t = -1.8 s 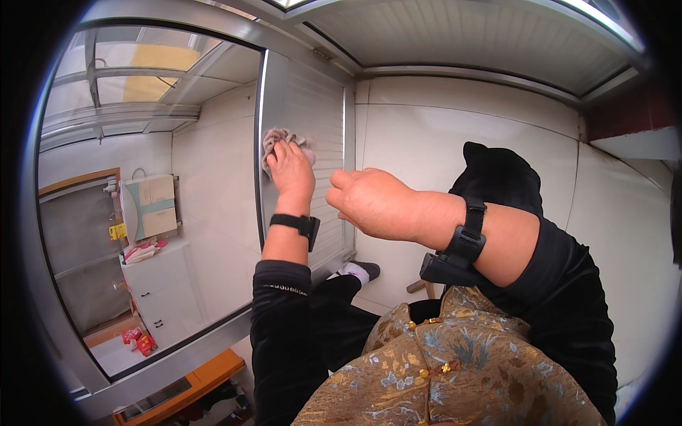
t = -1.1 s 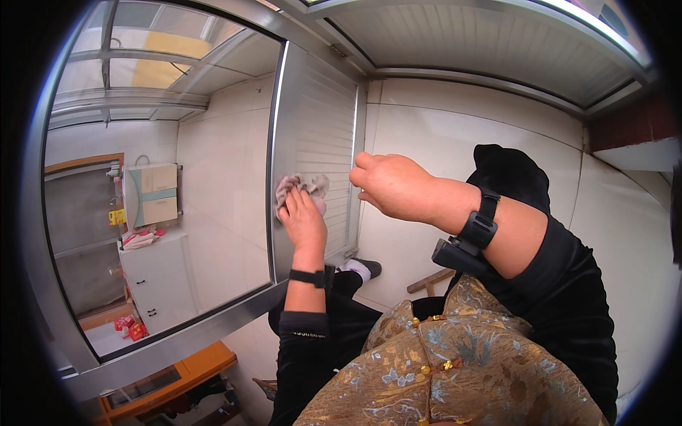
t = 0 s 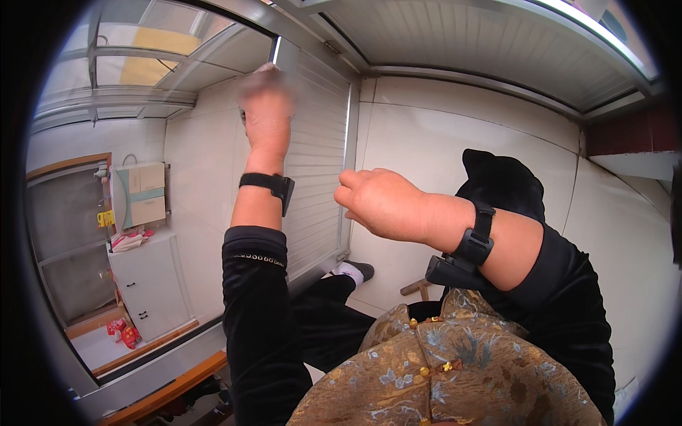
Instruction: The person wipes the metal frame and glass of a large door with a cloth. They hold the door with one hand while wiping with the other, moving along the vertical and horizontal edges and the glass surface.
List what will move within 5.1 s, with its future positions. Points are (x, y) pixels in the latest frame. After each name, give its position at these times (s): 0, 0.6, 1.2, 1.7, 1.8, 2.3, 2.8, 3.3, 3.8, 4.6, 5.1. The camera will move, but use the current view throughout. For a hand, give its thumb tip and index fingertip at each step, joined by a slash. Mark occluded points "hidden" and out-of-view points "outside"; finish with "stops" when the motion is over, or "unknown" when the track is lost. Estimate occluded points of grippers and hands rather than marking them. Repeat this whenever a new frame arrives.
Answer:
gray-pink cleaning cloth: (263, 85) (265, 202) (274, 95) (277, 135) (278, 136) (278, 106) (281, 125) (279, 111) (282, 139) (286, 147) (293, 202)
left hand: (275, 99)/(274, 84) (285, 218)/(276, 205) (293, 117)/(282, 106) (293, 152)/(285, 144) (291, 156)/(285, 144) (292, 126)/(285, 115) (294, 145)/(288, 133) (294, 133)/(288, 120) (295, 159)/(289, 144) (296, 165)/(292, 152) (281, 210)/(279, 177)
right hand: (353, 215)/(353, 204) (365, 214)/(360, 206) (372, 215)/(360, 206) (369, 216)/(363, 206) (371, 219)/(362, 209) (363, 216)/(360, 203) (361, 225)/(360, 213) (359, 217)/(359, 205) (358, 228)/(355, 216) (359, 216)/(357, 203) (341, 164)/(346, 140)

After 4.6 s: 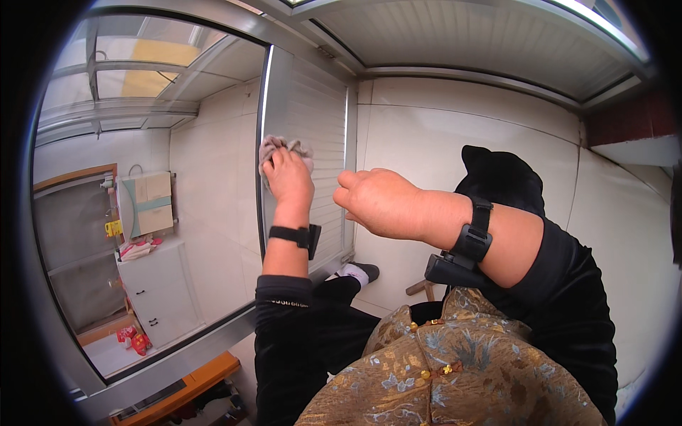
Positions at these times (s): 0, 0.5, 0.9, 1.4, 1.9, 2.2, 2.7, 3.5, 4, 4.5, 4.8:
gray-pink cleaning cloth: (285, 152) (291, 205) (315, 195) (353, 147) (360, 208) (358, 219) (360, 226) stops
left hand: (295, 169)/(291, 157) (279, 213)/(277, 182) (292, 220)/(281, 183) (361, 202)/(310, 172) (269, 140)/(272, 120) (274, 126)/(273, 116) stops
right hand: (355, 217)/(353, 204) (334, 167)/(339, 143) (327, 163)/(315, 167) (335, 135)/(326, 143) (391, 202)/(369, 181) (389, 215)/(361, 188) (387, 219)/(363, 195) (388, 220)/(363, 198) (387, 223)/(364, 200) stops

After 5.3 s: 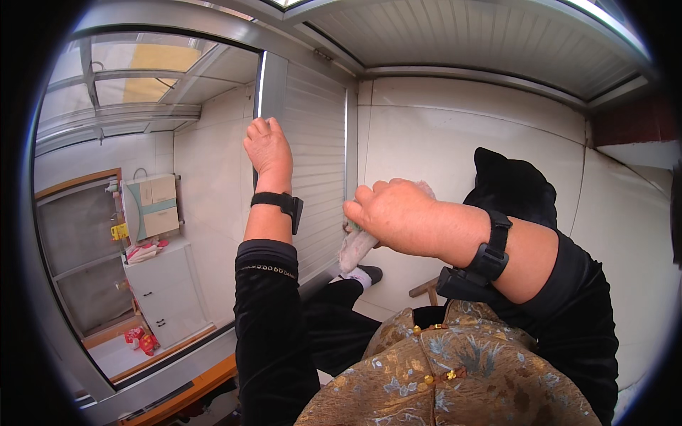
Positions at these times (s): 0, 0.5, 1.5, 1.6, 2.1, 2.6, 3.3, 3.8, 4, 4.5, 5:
gray-pink cleaning cloth: (358, 242) (359, 240) (344, 195) (342, 194) (324, 204) (237, 71) (278, 146) (294, 254) (280, 214) (260, 75) (269, 139)
left hand: (270, 134)/(269, 124) (272, 133)/(270, 122) (391, 240)/(332, 204) (399, 239)/(335, 206) (344, 219)/(310, 197) (253, 100)/(258, 70) (294, 173)/(293, 159) (310, 271)/(307, 260) (294, 235)/(291, 223) (269, 100)/(273, 83) (283, 166)/(282, 161)
right hand: (383, 235)/(363, 213) (383, 232)/(366, 211) (351, 208)/(339, 171) (348, 208)/(337, 170) (326, 231)/(322, 177) (330, 232)/(322, 190) (335, 231)/(329, 194) (343, 239)/(335, 204) (344, 249)/(329, 212) (336, 232)/(326, 195) (338, 234)/(329, 198)

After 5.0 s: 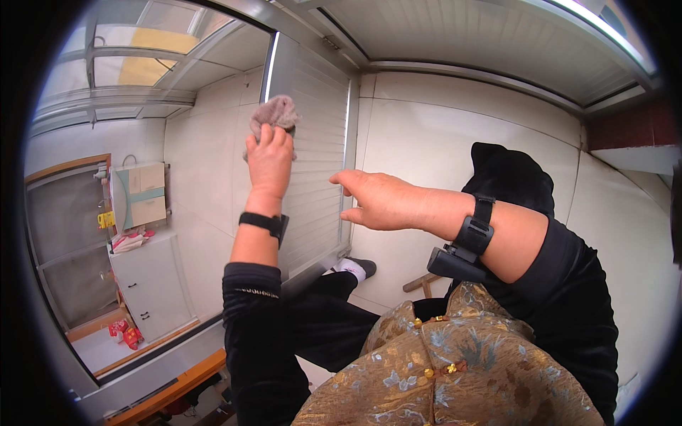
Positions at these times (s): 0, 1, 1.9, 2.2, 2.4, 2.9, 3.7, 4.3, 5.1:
gray-pink cleaning cloth: (274, 119) (272, 84) (291, 214) (290, 214) (279, 153) (278, 94) (323, 264) (311, 190) (327, 209)
left hand: (286, 148)/(285, 143) (279, 107)/(282, 92) (300, 237)/(301, 229) (300, 235)/(300, 223) (286, 178)/(287, 159) (282, 122)/(283, 110) (307, 283)/(309, 239) (318, 191)/(281, 183) (291, 224)/(288, 212)
right hand: (345, 216)/(335, 180) (343, 228)/(329, 190) (346, 219)/(341, 187) (347, 225)/(341, 195) (344, 224)/(339, 195) (342, 211)/(338, 182) (352, 257)/(312, 202) (321, 200)/(329, 178) (342, 228)/(334, 193)

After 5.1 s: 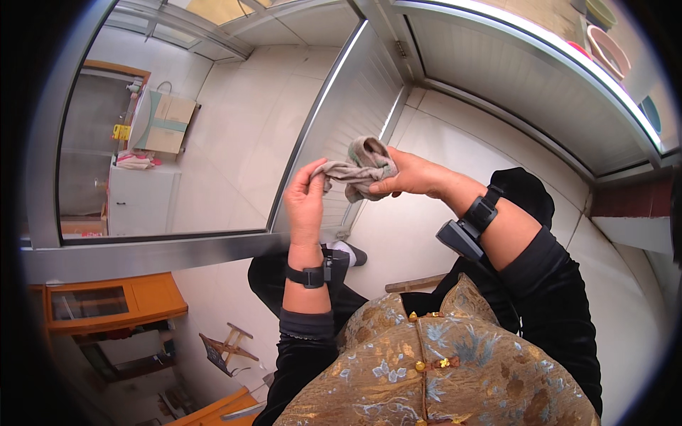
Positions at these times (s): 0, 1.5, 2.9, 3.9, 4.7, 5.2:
gray-pink cleaning cloth: (360, 170) (376, 196) (380, 57) (317, 189) (360, 64) (309, 161)
left hand: (325, 170)/(327, 160) (326, 216)/(324, 196) (263, 252)/(252, 239) (265, 246)/(256, 234) (262, 252)/(250, 238) (265, 246)/(254, 234)
right hand: (369, 189)/(368, 162) (378, 208)/(365, 176) (372, 62)/(392, 49) (304, 188)/(319, 181) (352, 74)/(366, 57) (304, 173)/(315, 145)

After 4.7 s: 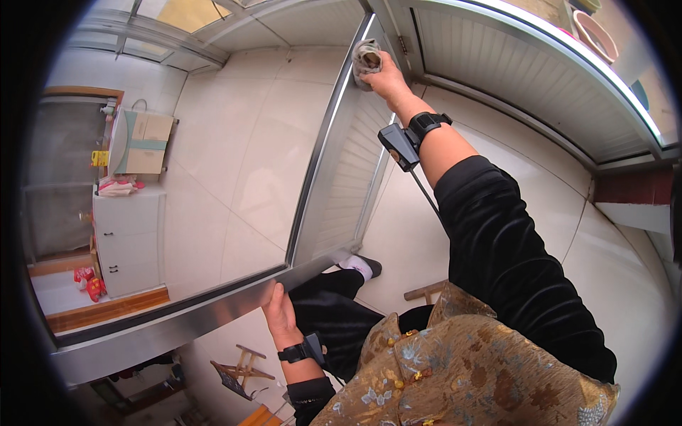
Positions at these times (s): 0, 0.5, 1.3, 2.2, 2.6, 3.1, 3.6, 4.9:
gray-pink cleaning cloth: (367, 63) (321, 179) (371, 55) (343, 79) (377, 43) (357, 93) (381, 55) (374, 66)
right hand: (359, 75)/(371, 56) (317, 194)/(325, 160) (360, 61)/(373, 44) (341, 85)/(342, 66) (366, 47)/(379, 37) (351, 96)/(352, 88) (371, 60)/(387, 48) (366, 72)/(380, 57)

